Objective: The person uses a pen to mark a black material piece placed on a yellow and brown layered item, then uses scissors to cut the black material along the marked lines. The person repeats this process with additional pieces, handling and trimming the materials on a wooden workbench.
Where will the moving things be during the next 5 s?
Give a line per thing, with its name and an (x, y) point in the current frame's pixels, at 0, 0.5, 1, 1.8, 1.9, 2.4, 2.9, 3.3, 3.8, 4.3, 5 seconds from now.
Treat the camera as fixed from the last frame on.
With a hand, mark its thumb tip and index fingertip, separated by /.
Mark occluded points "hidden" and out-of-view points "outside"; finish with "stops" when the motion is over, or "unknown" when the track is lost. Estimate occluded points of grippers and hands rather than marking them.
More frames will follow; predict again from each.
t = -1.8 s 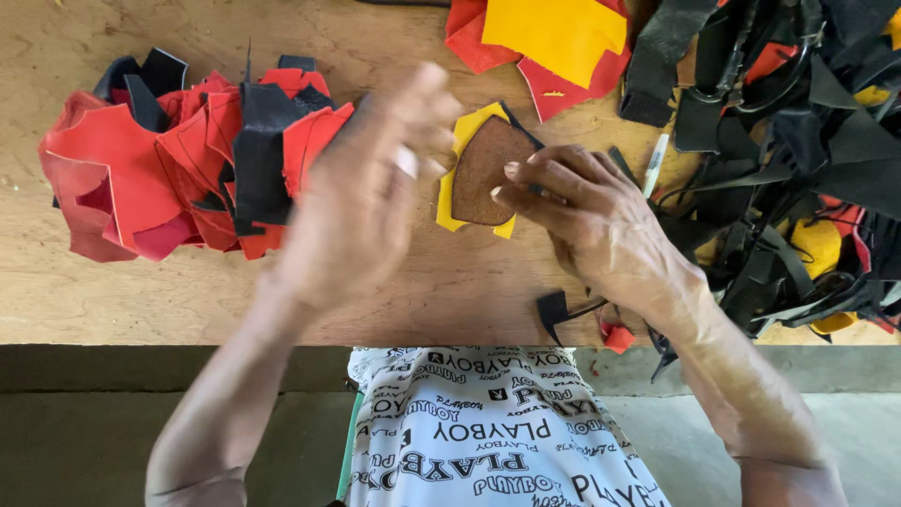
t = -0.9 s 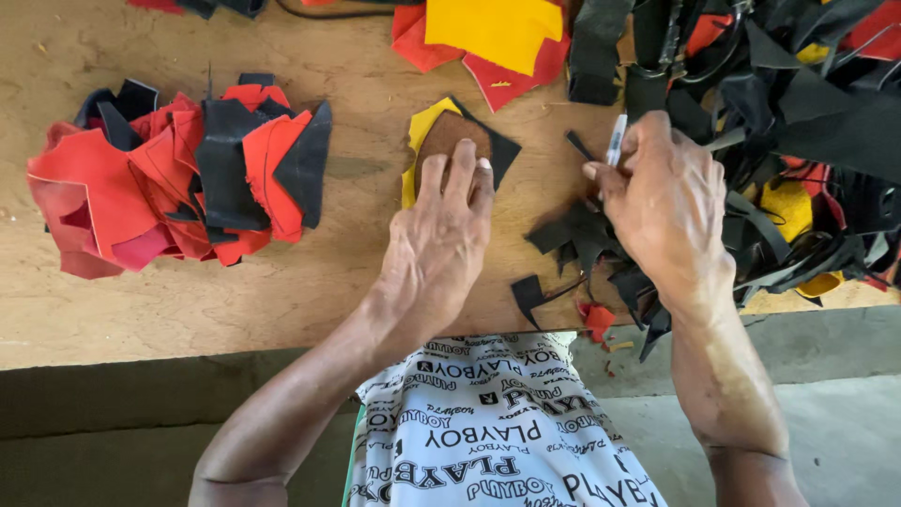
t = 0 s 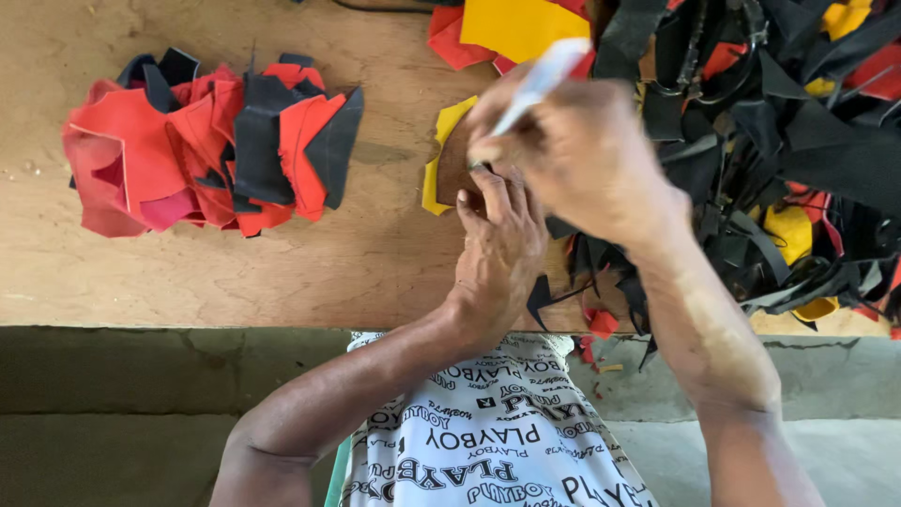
white pen: (524, 99) (401, 135) (383, 107) (482, 14) (492, 13) (527, 14) (546, 22) (561, 36) (583, 39) (594, 81) (581, 137)
brown shield-shaped template: (458, 165) hidden hidden (447, 139) (449, 134) (461, 135) (467, 130) (466, 126) (478, 112) (495, 122) (491, 136)
left hand: (502, 224)/(506, 172) (505, 264)/(510, 209) (491, 261)/(504, 201) (477, 208)/(467, 157) (480, 209)/(473, 154) (489, 203)/(489, 147) (492, 203)/(491, 150) (484, 202)/(491, 150) (484, 183)/(500, 139) (479, 176)/(510, 147) (474, 187)/(501, 155)
right hand: (473, 138)/(482, 114) (388, 182)/(404, 159) (374, 156)/(391, 134) (448, 53)/(472, 40) (456, 47)/(481, 34) (478, 50)/(509, 40) (490, 54)/(517, 46) (512, 60)/(536, 57) (532, 64)/(550, 57) (545, 102)/(562, 92) (533, 152)/(548, 143)

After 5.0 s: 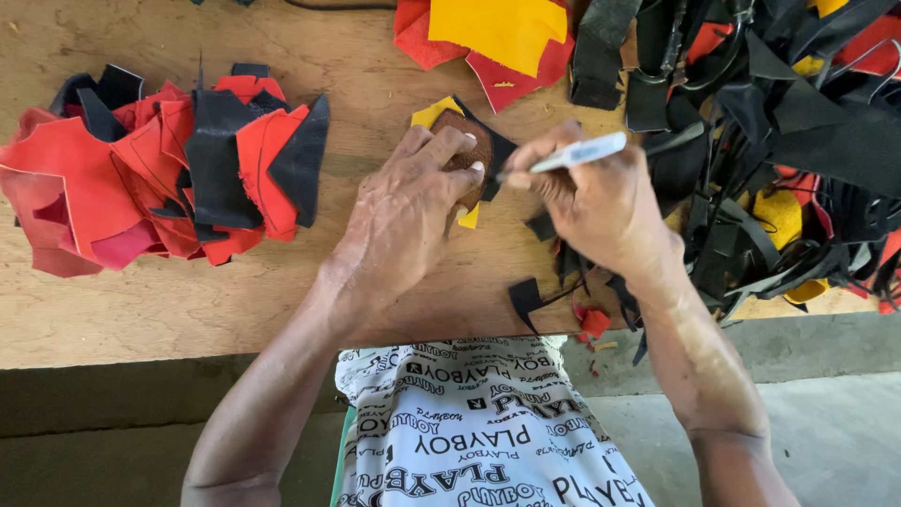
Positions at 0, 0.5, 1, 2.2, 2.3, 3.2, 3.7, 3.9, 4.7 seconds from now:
white pen: (562, 158) (540, 69) (560, 154) (548, 206) (541, 215) (498, 255) (480, 262) (482, 260) (727, 147)
brown shield-shaped template: (466, 152) (468, 148) (474, 162) (473, 174) (471, 172) (460, 176) (456, 171) (458, 170) (465, 174)
left hand: (451, 210)/(478, 174) (457, 206)/(473, 185) (462, 206)/(465, 208) (466, 199)/(478, 196) (467, 195)/(479, 192) (443, 206)/(460, 184) (446, 205)/(455, 186) (449, 199)/(452, 185) (443, 209)/(468, 194)
right hand: (512, 172)/(526, 162) (487, 94)/(510, 83) (518, 166)/(530, 161) (517, 218)/(517, 207) (511, 222)/(513, 212) (464, 259)/(465, 246) (449, 258)/(442, 248) (456, 255)/(445, 246) (637, 163)/(636, 156)

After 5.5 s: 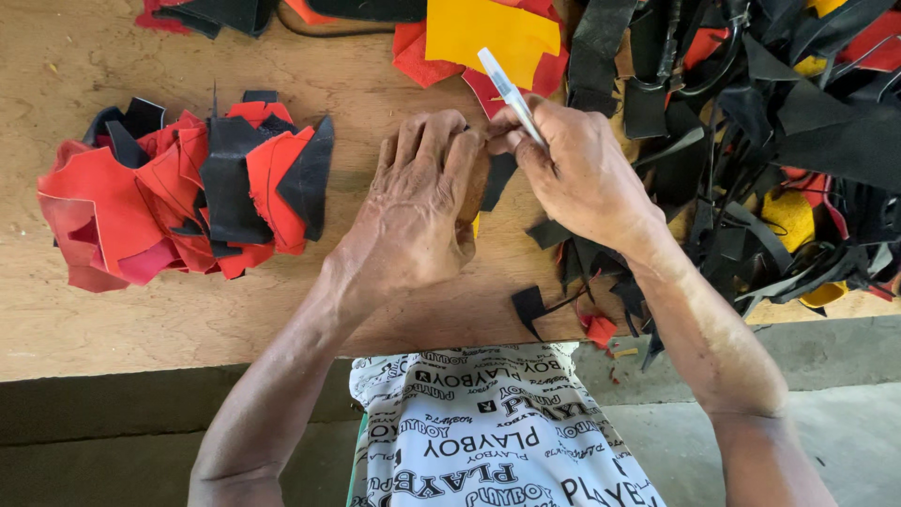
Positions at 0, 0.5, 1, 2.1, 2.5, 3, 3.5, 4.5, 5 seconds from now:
white pen: (515, 101) (520, 99) (547, 101) (510, 112) (523, 135) (525, 147) (530, 184) (516, 123) (620, 116)
brown shield-shaped template: (474, 183) (461, 199) (451, 199) (449, 202) (450, 205) (450, 203) (446, 193) (450, 207) (422, 227)
left hand: (458, 225)/(472, 134) (456, 225)/(464, 139) (449, 237)/(459, 171) (441, 239)/(448, 176) (439, 243)/(445, 182) (438, 243)/(444, 181) (440, 242)/(445, 181) (431, 236)/(439, 180) (432, 267)/(418, 207)
right hand: (513, 135)/(500, 122) (511, 140)/(498, 137) (494, 119)/(503, 120) (452, 127)/(464, 128) (464, 146)/(470, 142) (467, 160)/(471, 158) (473, 198)/(477, 191) (463, 135)/(468, 137) (539, 162)/(566, 152)

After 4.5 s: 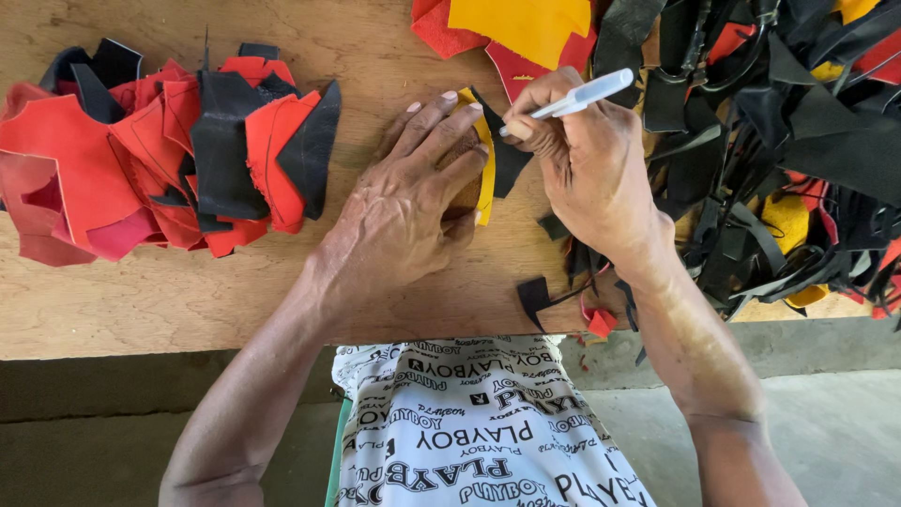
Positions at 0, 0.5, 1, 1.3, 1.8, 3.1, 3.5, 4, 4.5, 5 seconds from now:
white pen: (566, 104) (726, 125) (630, 211) (627, 223) stops
brown shield-shaped template: (462, 190) (461, 246) (512, 199) stops
black leather piece: (508, 155) (508, 155) (530, 174) (538, 155) outside outside outside outside outside outside
black-handled scissors: (715, 23) (715, 23) (715, 23) (715, 23) outside (694, 79) stops
left hand: (465, 222)/(481, 161) (467, 257)/(461, 190) (538, 190)/(578, 143) (558, 172)/(601, 165) outside unknown
right hand: (521, 113)/(527, 115) (625, 150)/(650, 140) (586, 219)/(620, 207) (623, 218)/(652, 200) (843, 29)/outside (779, 175)/(788, 114) (777, 164)/(788, 122) (779, 151)/(796, 137) (764, 149)/(777, 140) (764, 144)/(765, 154)

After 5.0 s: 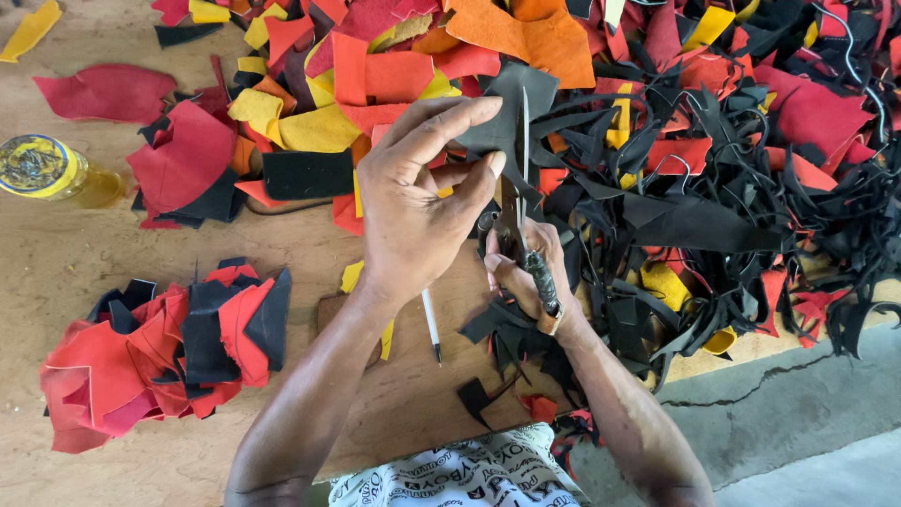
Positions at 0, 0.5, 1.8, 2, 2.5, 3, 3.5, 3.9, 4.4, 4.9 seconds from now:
black leather piece: (511, 113) (520, 135) (516, 136) (514, 136) (512, 138) (510, 141) (509, 145) (516, 144) (534, 151) (492, 202)
black-handled scissors: (517, 211) (521, 217) (519, 217) (517, 218) (517, 218) (514, 218) (508, 215) (513, 211) (529, 216) (549, 203)
left hand: (497, 161)/(495, 101) (502, 180)/(503, 123) (505, 183)/(498, 127) (507, 185)/(496, 129) (507, 184)/(496, 130) (508, 183)/(494, 130) (499, 165)/(494, 120) (505, 169)/(507, 123) (527, 168)/(529, 121) (479, 212)/(483, 185)
right hand: (488, 255)/(496, 260) (485, 262)/(491, 249) (486, 259)/(490, 261) (485, 260)/(488, 264) (483, 256)/(485, 259) (484, 251)/(484, 261) (480, 251)/(488, 261) (483, 246)/(491, 255) (510, 241)/(512, 265) (536, 247)/(571, 234)

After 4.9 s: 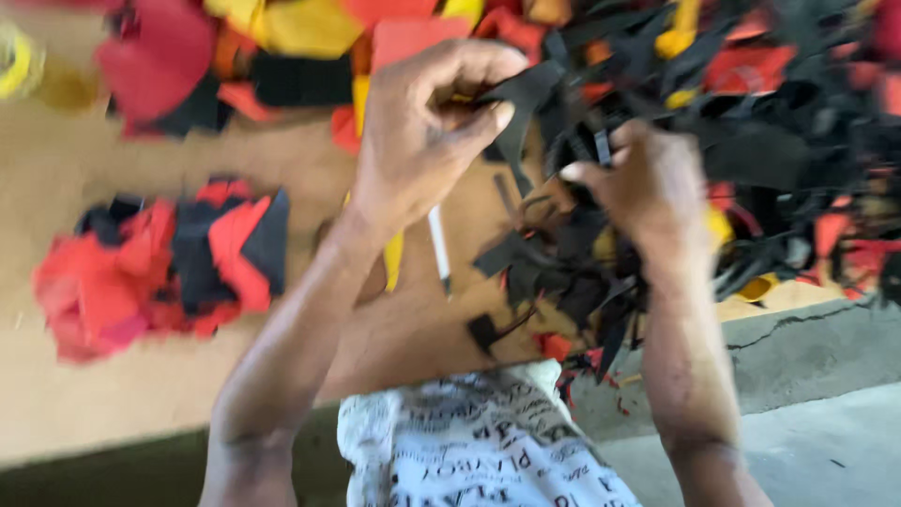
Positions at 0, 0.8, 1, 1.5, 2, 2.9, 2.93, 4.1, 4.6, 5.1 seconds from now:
yellow leather piece: (393, 258) (393, 258) (358, 225) (330, 178) (320, 174) (323, 184) stops
black leather piece: (521, 103) (411, 154) (412, 133) (397, 136) (378, 141) (374, 157) stops
left hand: (503, 117)/(511, 77) (353, 240)/(316, 196) (357, 219)/(331, 185) (324, 139)/(331, 130) (334, 164)/(333, 131) (330, 170)/(333, 136) (329, 170)/(333, 137) (331, 170)/(334, 136) stops
right hand: (566, 171)/(612, 155) (420, 152)/(419, 138) (435, 147)/(435, 131) (419, 155)/(418, 130) (397, 162)/(397, 134) (390, 167)/(393, 145) (390, 168)/(393, 146) (391, 170)/(392, 149) stops

